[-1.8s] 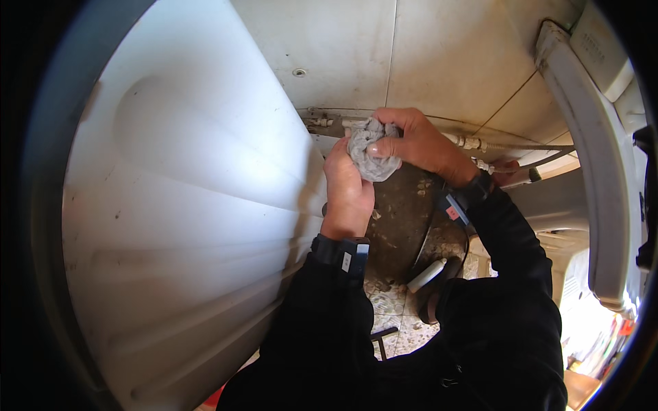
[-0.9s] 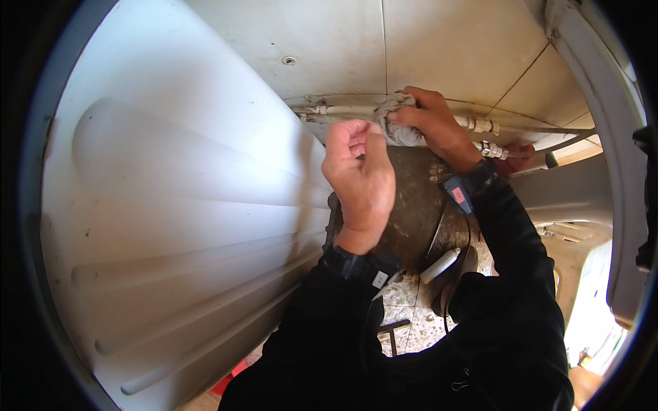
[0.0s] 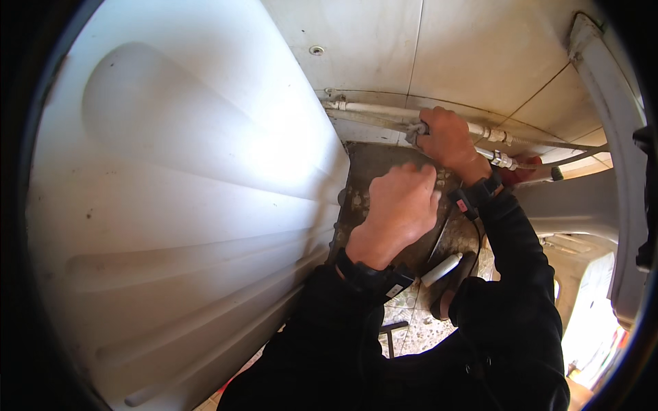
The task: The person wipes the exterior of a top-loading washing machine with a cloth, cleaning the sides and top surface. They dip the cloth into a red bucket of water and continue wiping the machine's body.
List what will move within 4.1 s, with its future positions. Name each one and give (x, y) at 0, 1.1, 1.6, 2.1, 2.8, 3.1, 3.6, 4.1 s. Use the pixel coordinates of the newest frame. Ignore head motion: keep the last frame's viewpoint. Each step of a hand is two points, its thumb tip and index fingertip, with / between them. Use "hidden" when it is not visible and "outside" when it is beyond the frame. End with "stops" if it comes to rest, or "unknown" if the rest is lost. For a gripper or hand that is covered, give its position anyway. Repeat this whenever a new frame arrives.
crumpled grey cloth: (415, 134) (346, 142) (357, 128) (368, 146) (454, 204) (454, 198) (453, 181) (471, 183)
left hand: (432, 189)/(422, 183) (422, 177)/(414, 175) (424, 168)/(420, 165) (354, 175)/(347, 169) (450, 162)/(461, 165) (453, 163)/(461, 161) (447, 156)/(448, 147) (473, 194)/(477, 154)
right hand: (420, 136)/(423, 125) (340, 141)/(343, 133) (351, 124)/(347, 113) (363, 145)/(364, 133) (464, 184)/(447, 179) (459, 180)/(465, 164) (501, 173)/(446, 159) (493, 137)/(469, 146)

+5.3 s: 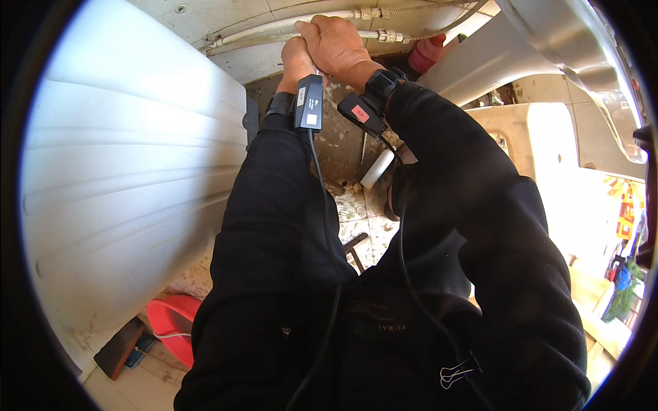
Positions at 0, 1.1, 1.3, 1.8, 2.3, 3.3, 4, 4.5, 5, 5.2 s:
crumpled grey cloth: hidden (338, 39) (320, 39) (293, 36) (319, 33) hidden (309, 40) (320, 25) (363, 19) (344, 37)
left hand: (315, 35)/(321, 38) (324, 7)/(333, 8) (294, 6)/(319, 6) (266, 14)/(306, 18) (281, 8)/outside (318, 39)/(320, 42) (272, 16)/(296, 24) (300, 8)/(307, 11) (343, 8)/(349, 15) (336, 12)/(346, 17)
right hand: (299, 26)/(309, 35) outside/(335, 4) (296, 7)/(305, 7) (286, 39)/(309, 33) (312, 1)/(311, 5) (288, 27)/(302, 34) outside/(314, 19) (314, 27)/(325, 19) (357, 15)/(376, 24) (354, 11)/(364, 21)

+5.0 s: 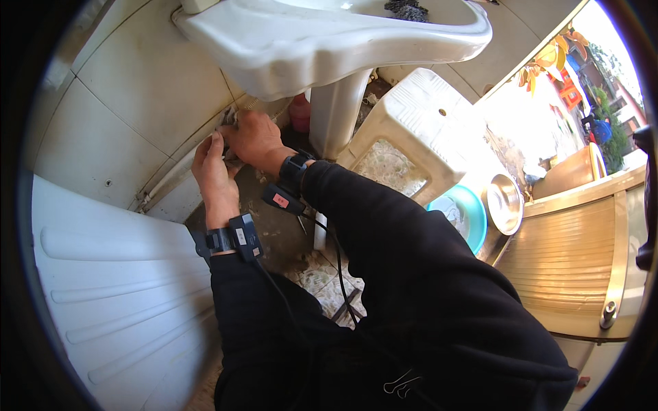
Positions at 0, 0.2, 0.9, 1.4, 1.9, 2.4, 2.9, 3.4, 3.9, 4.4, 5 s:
crumpled grey cloth: (228, 132) (223, 154) (194, 166) (177, 174) (184, 178) (216, 173) (218, 168) (206, 175) (202, 177) (226, 169) (225, 165)
left hand: (210, 133)/(219, 133) (208, 139)/(219, 136) (199, 167)/(193, 158) (164, 165)/(171, 159) (169, 166)/(176, 162) (197, 162)/(206, 162) (203, 154)/(213, 156) (192, 158)/(202, 161) (189, 163)/(196, 164) (211, 150)/(217, 155) (211, 157)/(216, 152)
right hand: (222, 132)/(239, 128) (217, 133)/(229, 133) (222, 212)/(222, 177) (431, 198)/(427, 202) (437, 258)/(435, 265) (444, 262)/(442, 269) (455, 269)/(452, 275) (469, 252)/(464, 257) (460, 259)/(456, 264) (484, 191)/(477, 194) (288, 138)/(293, 135)

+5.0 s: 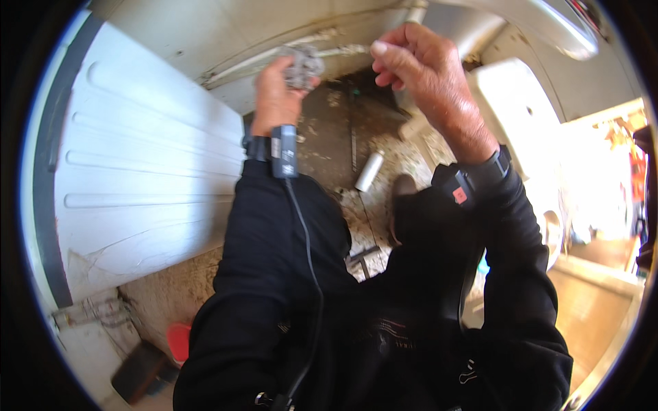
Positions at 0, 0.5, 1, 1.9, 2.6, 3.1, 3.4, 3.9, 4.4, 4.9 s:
crumpled grey cloth: (301, 67) (304, 98) (296, 116) (302, 93) (269, 116) (150, 46) (109, 77) hidden hidden hidden
left hand: (290, 55)/(297, 52) (299, 84)/(300, 84) (276, 89)/(294, 102) (293, 98)/(266, 86) (233, 196)/(216, 187) (286, 228)/(279, 218) (290, 229)/(281, 223) stops
right hand: (378, 49)/(384, 53) (306, 96)/(300, 74) (283, 125)/(290, 112) (306, 92)/(296, 83) (268, 96)/(262, 97) (154, 37)/(155, 32) (107, 87)/(105, 65) unknown

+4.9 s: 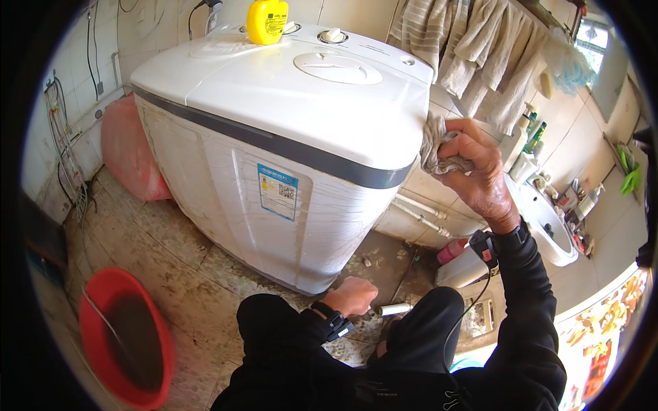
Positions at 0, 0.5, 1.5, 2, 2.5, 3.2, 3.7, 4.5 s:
crumpled grey cloth: (440, 146) (348, 128) (420, 138) (396, 171) (392, 156) (384, 179) (403, 145) (419, 134)
right hand: (439, 172)/(440, 153) (383, 161)/(371, 141) (417, 149)/(417, 140) (394, 172)/(391, 167) (387, 160)/(392, 153) (384, 174)/(380, 178) (400, 154)/(405, 145) (409, 150)/(413, 142)

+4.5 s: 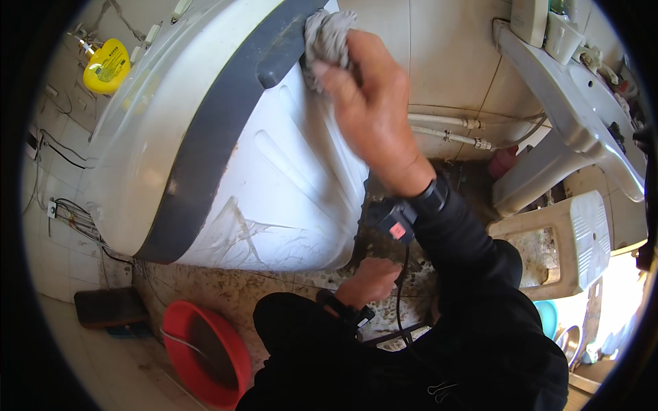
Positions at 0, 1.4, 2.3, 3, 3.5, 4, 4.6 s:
crumpled grey cloth: (329, 43) (306, 2) (280, 60) (369, 0) (364, 84) (313, 173) (337, 183)
right hand: (326, 78)/(327, 60) (333, 6)/outside (324, 54)/(290, 46) outside (353, 88)/(357, 75) (332, 200)/(316, 183) (344, 205)/(341, 184)

